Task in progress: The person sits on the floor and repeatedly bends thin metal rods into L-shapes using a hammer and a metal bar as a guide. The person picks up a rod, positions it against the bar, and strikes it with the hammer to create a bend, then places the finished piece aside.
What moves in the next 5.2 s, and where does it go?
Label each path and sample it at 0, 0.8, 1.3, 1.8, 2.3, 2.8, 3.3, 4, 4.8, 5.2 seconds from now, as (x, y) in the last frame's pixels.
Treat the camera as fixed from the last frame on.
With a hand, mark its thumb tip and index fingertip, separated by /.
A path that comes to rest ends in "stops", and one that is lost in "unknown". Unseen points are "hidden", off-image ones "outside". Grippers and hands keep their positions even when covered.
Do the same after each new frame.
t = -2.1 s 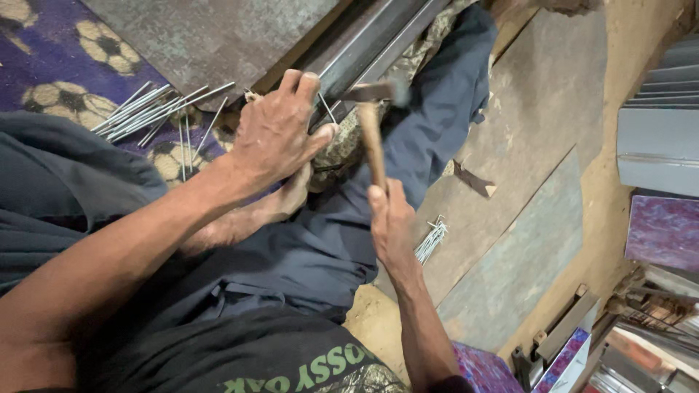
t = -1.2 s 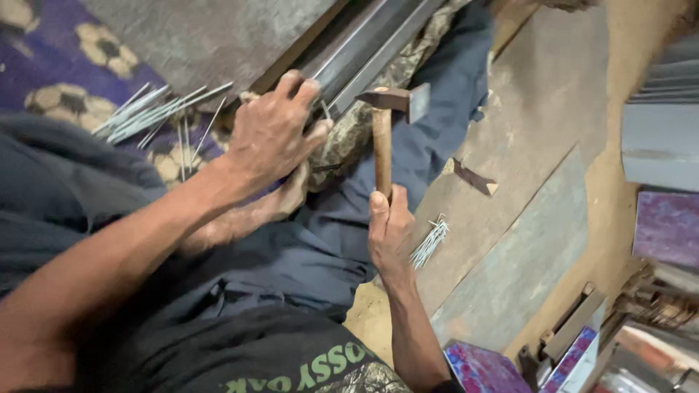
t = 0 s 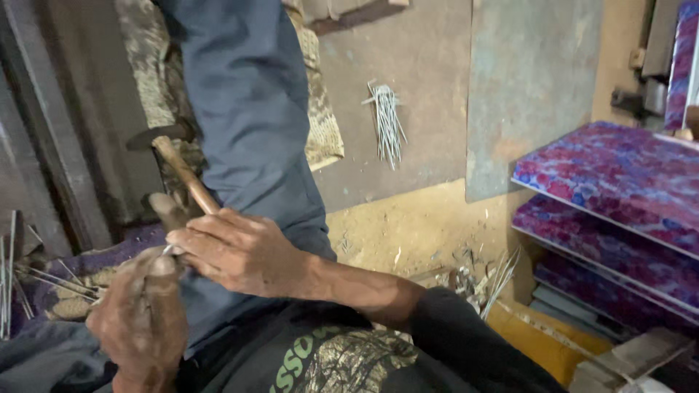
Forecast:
wooden-handled hammer: (194, 188) (194, 188) (194, 188) (194, 188) (194, 188) (221, 207) (221, 208) (227, 155) (190, 146) (267, 128)
thin metal rod: (169, 250) (207, 323) hidden hidden hidden hidden hidden hidden hidden hidden
thin metal rod: hidden hidden hidden hidden hidden hidden hidden (1, 224) (41, 170) (25, 175)
left hand: (169, 257)/(162, 250) (186, 319)/(201, 306) (228, 297)/(210, 265) outside (20, 280)/outside outside outside outside outside/(26, 171) outside/(23, 178)
right hand: (187, 258)/(174, 233) (241, 326)/(222, 316) (333, 226)/(322, 239) (367, 228)/(361, 210) (190, 206)/(176, 178) (191, 189)/(175, 159) (188, 186)/(175, 157) (225, 202)/(221, 130) (207, 180)/(227, 180) (214, 204)/(226, 196)

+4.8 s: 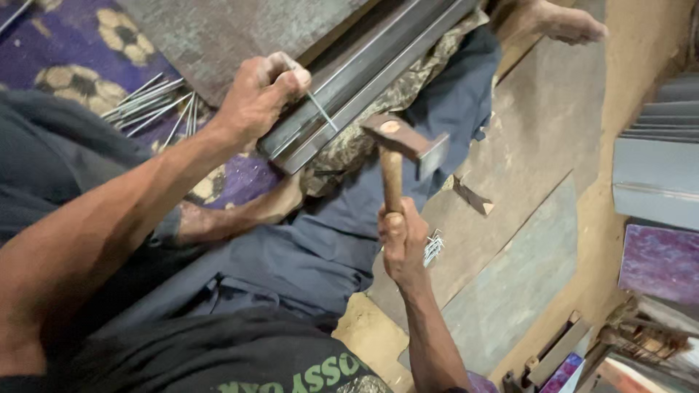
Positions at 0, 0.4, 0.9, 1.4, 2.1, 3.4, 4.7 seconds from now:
wooden-handled hammer: (393, 180) (486, 239) (439, 218) (357, 166) (358, 165) (364, 170) (374, 177)
thin metal rod: (313, 98) (311, 95) (313, 97) (312, 102) (316, 106) (315, 215) (308, 111)
left hand: (304, 78)/(302, 87) (305, 77)/(300, 90) (309, 73)/(300, 84) (313, 80)/(296, 91) (316, 88)/(294, 94) (320, 225)/(307, 218) (302, 83)/(296, 91)
right hand: (394, 210)/(382, 213) (412, 236)/(397, 230) (385, 218)/(382, 219) (368, 202)/(369, 211) (363, 201)/(366, 208) (340, 206)/(349, 196) (359, 210)/(364, 217)

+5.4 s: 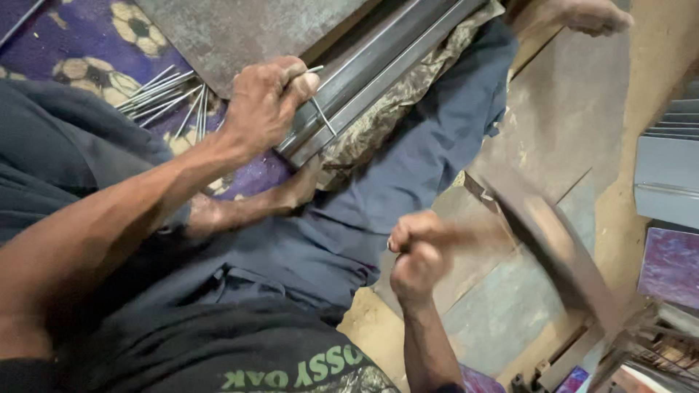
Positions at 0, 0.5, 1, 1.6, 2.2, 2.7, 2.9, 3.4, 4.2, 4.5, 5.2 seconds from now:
wooden-handled hammer: (497, 238) (430, 234) (365, 164) (395, 164) (402, 159) (394, 163) (385, 160) (375, 141) (394, 188) (399, 181) (385, 163)
thin metal rod: (316, 106) (316, 108) (320, 110) (336, 131) (356, 146) (347, 148) (348, 149) (339, 125) (340, 110) stops
left hand: (311, 78)/(297, 92) (312, 80)/(306, 82) (320, 89)/(311, 86) (318, 104)/(327, 106) (338, 189)/(352, 119) (330, 144)/(330, 117) (336, 149)/(338, 136) (323, 113)/(319, 107) (325, 106)/(311, 98) (325, 103)/(312, 99) (325, 110)/(314, 98)
right hand: (406, 233)/(399, 233) (382, 224)/(380, 219) (370, 197)/(373, 207) (372, 205)/(367, 201) (361, 177)/(356, 182) (355, 178)/(352, 181) (348, 177)/(346, 181) (341, 166)/(343, 170) (383, 223)/(375, 221) (388, 218)/(380, 219) (389, 186)/(383, 199)

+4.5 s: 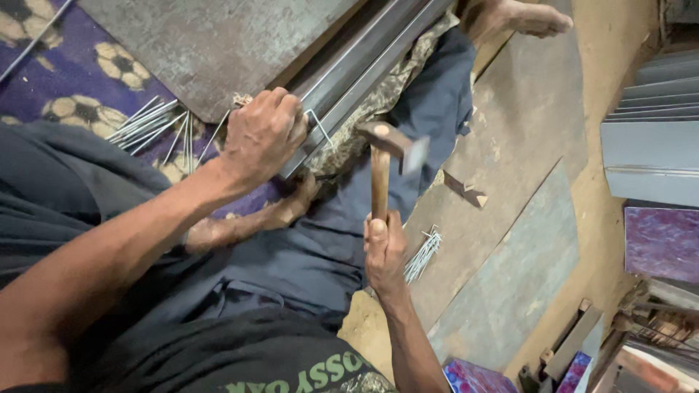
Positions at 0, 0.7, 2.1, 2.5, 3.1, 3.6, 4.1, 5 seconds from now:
wooden-handled hammer: (380, 183) (365, 168) (341, 153) (367, 156) (354, 180) (355, 171) (367, 189) (324, 215)
thin metal rod: (318, 122) (318, 123) (315, 163) (318, 164) (302, 131) (303, 132) (304, 136) (325, 169)
left hand: (303, 118)/(291, 115) (304, 124)/(293, 114) (298, 149)/(307, 152) (301, 157)/(317, 152) (294, 109)/(280, 107) (298, 109)/(290, 102) (295, 111)/(291, 110) (305, 164)/(298, 162)
right hand: (373, 219)/(367, 222) (371, 189)/(367, 202) (326, 180)/(333, 181) (329, 183)/(330, 181) (361, 216)/(357, 220) (366, 206)/(366, 210) (365, 215)/(364, 214) (340, 218)/(359, 191)

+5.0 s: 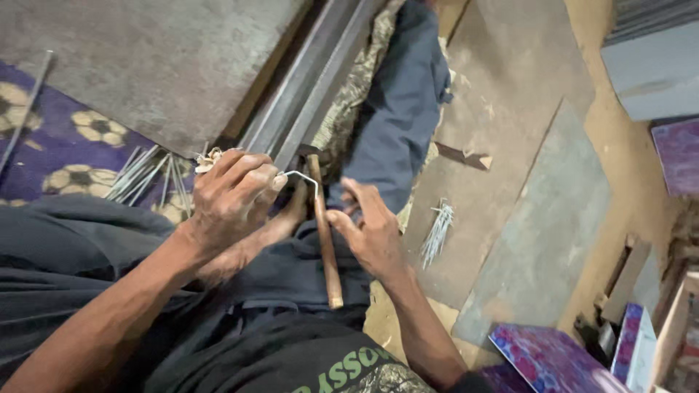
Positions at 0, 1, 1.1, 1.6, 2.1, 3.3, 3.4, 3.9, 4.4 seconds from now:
thin metal rod: (301, 176) (315, 244) (314, 240) hidden hidden (307, 241) (314, 242) (368, 250) hidden
left hand: (282, 175)/(274, 176) (289, 176)/(332, 221) (290, 181)/(330, 222) (299, 223)/(313, 233) (317, 245)/(311, 209) (294, 238)/(291, 230) (306, 250)/(302, 240) (272, 224)/(266, 226) (190, 180)/(178, 177)
right hand: (333, 218)/(345, 187) (297, 233)/(293, 238) (298, 228)/(295, 240) (306, 245)/(301, 229) (318, 224)/(313, 213) (330, 233)/(316, 246) (338, 225)/(318, 236) (376, 233)/(361, 245) (384, 308)/(382, 301)

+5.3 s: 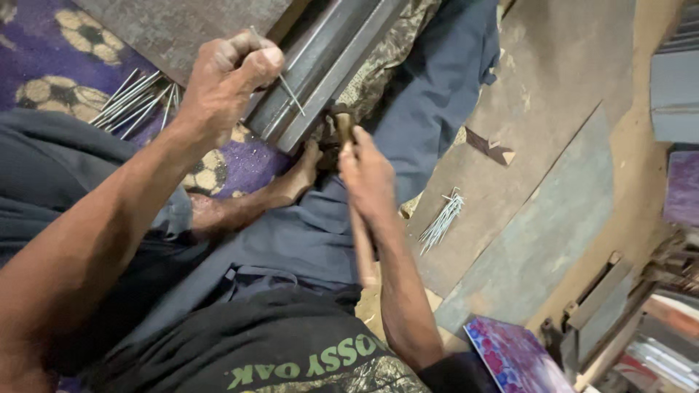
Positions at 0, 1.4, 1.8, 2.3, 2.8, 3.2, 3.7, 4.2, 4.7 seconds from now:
wooden-handled hammer: (355, 196) (401, 177) (394, 182) (344, 144) (365, 148) (382, 143) (367, 141) (399, 154) (385, 145)
thin metal rod: (281, 76) (289, 95) (290, 97) (291, 97) (284, 87) (305, 134) (302, 219) (324, 158) (320, 147)
left hand: (278, 53)/(280, 65) (275, 62)/(266, 70) (278, 66)/(268, 69) (285, 71)/(271, 75) (264, 65)/(275, 75) (306, 113)/(312, 123) (330, 205)/(353, 149) (307, 142)/(340, 156) (299, 118)/(304, 131)
right hand: (346, 152)/(354, 126) (385, 195)/(380, 190) (379, 194)/(375, 191) (360, 179)/(365, 182) (371, 183)/(366, 194) (349, 188)/(361, 185) (342, 187)/(353, 185) (357, 182)/(366, 183) (347, 172)/(353, 177)

